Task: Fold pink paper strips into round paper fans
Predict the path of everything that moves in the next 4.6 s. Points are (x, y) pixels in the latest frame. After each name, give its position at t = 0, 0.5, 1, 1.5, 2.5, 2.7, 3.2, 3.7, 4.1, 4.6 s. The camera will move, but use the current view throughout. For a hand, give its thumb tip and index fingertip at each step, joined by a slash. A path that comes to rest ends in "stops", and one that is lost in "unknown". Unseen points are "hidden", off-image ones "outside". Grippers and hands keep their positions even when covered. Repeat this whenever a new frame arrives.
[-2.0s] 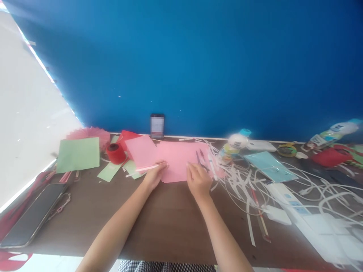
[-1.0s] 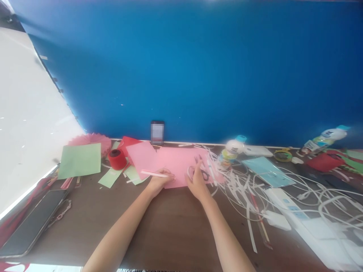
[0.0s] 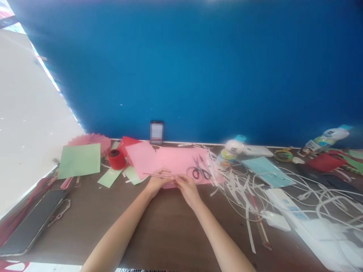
folded pink paper strip: (161, 175) (172, 172) (174, 169) (175, 171) (173, 175) (174, 175) (174, 173) (174, 173) (175, 173) (173, 170)
left hand: (173, 178)/(170, 173) (163, 168)/(167, 167) (159, 167)/(159, 165) (161, 171)/(159, 168) (172, 179)/(173, 174) (172, 179)/(173, 174) (173, 179)/(173, 174) (172, 179)/(173, 174) (174, 178)/(174, 175) (167, 172)/(167, 170)
right hand: (176, 177)/(174, 177) (186, 172)/(185, 171) (190, 171)/(189, 171) (191, 170)/(190, 170) (177, 179)/(173, 177) (177, 178)/(173, 177) (175, 179)/(174, 179) (177, 179)/(174, 177) (176, 177)/(175, 180) (193, 171)/(191, 170)

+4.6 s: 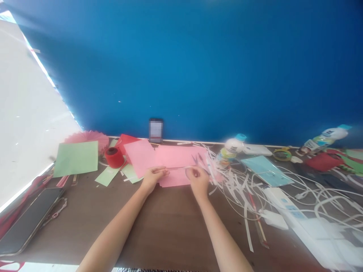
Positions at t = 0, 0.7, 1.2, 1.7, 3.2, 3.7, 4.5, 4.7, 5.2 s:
folded pink paper strip: (172, 168) (175, 168) (174, 169) (172, 170) (183, 203) (184, 196) (177, 190) (179, 189) (170, 172)
left hand: (166, 171)/(165, 168) (160, 169)/(160, 166) (162, 169)/(162, 167) (160, 169)/(161, 165) (169, 189)/(172, 183) (171, 178)/(171, 173) unknown
right hand: (192, 169)/(190, 169) (196, 171)/(199, 161) (188, 172)/(188, 170) (184, 175)/(182, 173) (173, 190)/(172, 196) (176, 185)/(176, 191) (176, 186)/(173, 191) (177, 182)/(173, 189) (176, 178)/(175, 173)

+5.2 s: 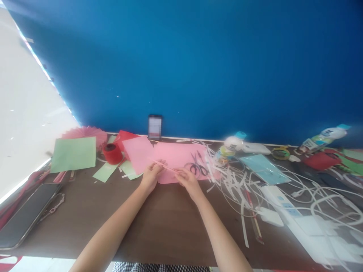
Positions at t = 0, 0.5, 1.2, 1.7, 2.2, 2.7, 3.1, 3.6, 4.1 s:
folded pink paper strip: (168, 168) (165, 166) (165, 168) (163, 167) (167, 170) (168, 174) (167, 172) (158, 172) (159, 178)
left hand: (164, 165)/(163, 161) (164, 165)/(162, 163) (163, 167)/(164, 163) (161, 163)/(161, 162) (161, 162)/(164, 160) (164, 164)/(164, 162) (160, 161)/(164, 161) (148, 157)/(152, 158) (158, 160)/(162, 158)
right hand: (175, 174)/(174, 170) (176, 172)/(176, 169) (177, 176)/(172, 175) (175, 178)/(172, 168) (173, 174)/(173, 182) (170, 175)/(169, 179) (169, 175)/(169, 183) (168, 177)/(164, 184) (184, 173)/(187, 174)

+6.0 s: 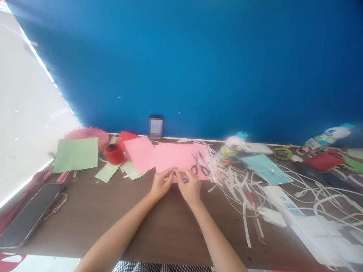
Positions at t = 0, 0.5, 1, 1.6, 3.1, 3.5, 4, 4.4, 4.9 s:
folded pink paper strip: (173, 171) (173, 171) (175, 164) (176, 167) (174, 173) (173, 172) (167, 157) (170, 160) (183, 170)
thin tape roll: (184, 178) (183, 178) (184, 175) (189, 172) (186, 173) (188, 172) (187, 172) (188, 170) hidden
left hand: (173, 173)/(177, 168) (174, 174)/(176, 169) (166, 167)/(169, 164) (170, 169)/(173, 167) (173, 173)/(174, 177) (172, 171)/(171, 175) (166, 165)/(167, 164) (169, 168)/(170, 164) (176, 175)/(178, 174)
right hand: (178, 172)/(177, 172) (178, 172)/(177, 172) (177, 172)/(176, 169) (181, 169)/(181, 167) (179, 173)/(176, 174) (180, 173)/(177, 172) (192, 167)/(190, 160) (189, 167)/(192, 177) (183, 168)/(182, 168)

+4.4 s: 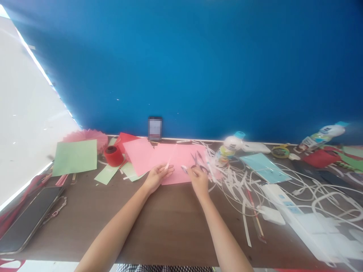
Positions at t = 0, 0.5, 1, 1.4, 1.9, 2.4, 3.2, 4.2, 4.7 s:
folded pink paper strip: (169, 161) (183, 171) (185, 170) (185, 170) (185, 170) (185, 170) (179, 168) (175, 173) (173, 162)
left hand: (168, 169)/(169, 165) (175, 176)/(177, 175) (175, 176)/(178, 177) (175, 177)/(178, 176) (175, 176)/(177, 175) (175, 175)/(177, 176) (172, 172)/(175, 170) (172, 174)/(177, 171) (164, 166)/(166, 165)
right hand: (188, 167)/(192, 178) (182, 168)/(182, 168) (185, 167)/(186, 168) (185, 167)/(186, 168) (185, 167)/(186, 169) (183, 167)/(184, 169) (180, 170)/(181, 175) (176, 173)/(173, 173) (199, 167)/(196, 165)

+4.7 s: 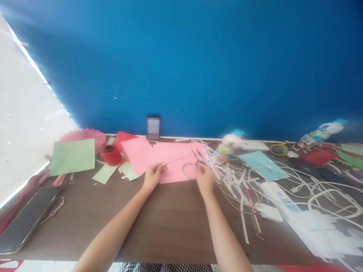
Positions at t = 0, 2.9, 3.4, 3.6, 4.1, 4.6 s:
folded pink paper strip: (172, 160) (163, 161) (170, 169) stops
square pink paper sheet: (138, 154) (137, 200) (151, 202) stops
small pleated pink paper fan: hidden (160, 155) (165, 160) stops
left hand: (162, 164)/(165, 164) (150, 159)/(152, 156) (161, 170)/(162, 163) (158, 167)/(162, 163) stops
right hand: (198, 165)/(195, 163) (189, 167)/(188, 165) (181, 171)/(180, 171) (188, 169)/(186, 169) (181, 167)/(179, 167) (180, 167)/(178, 167)

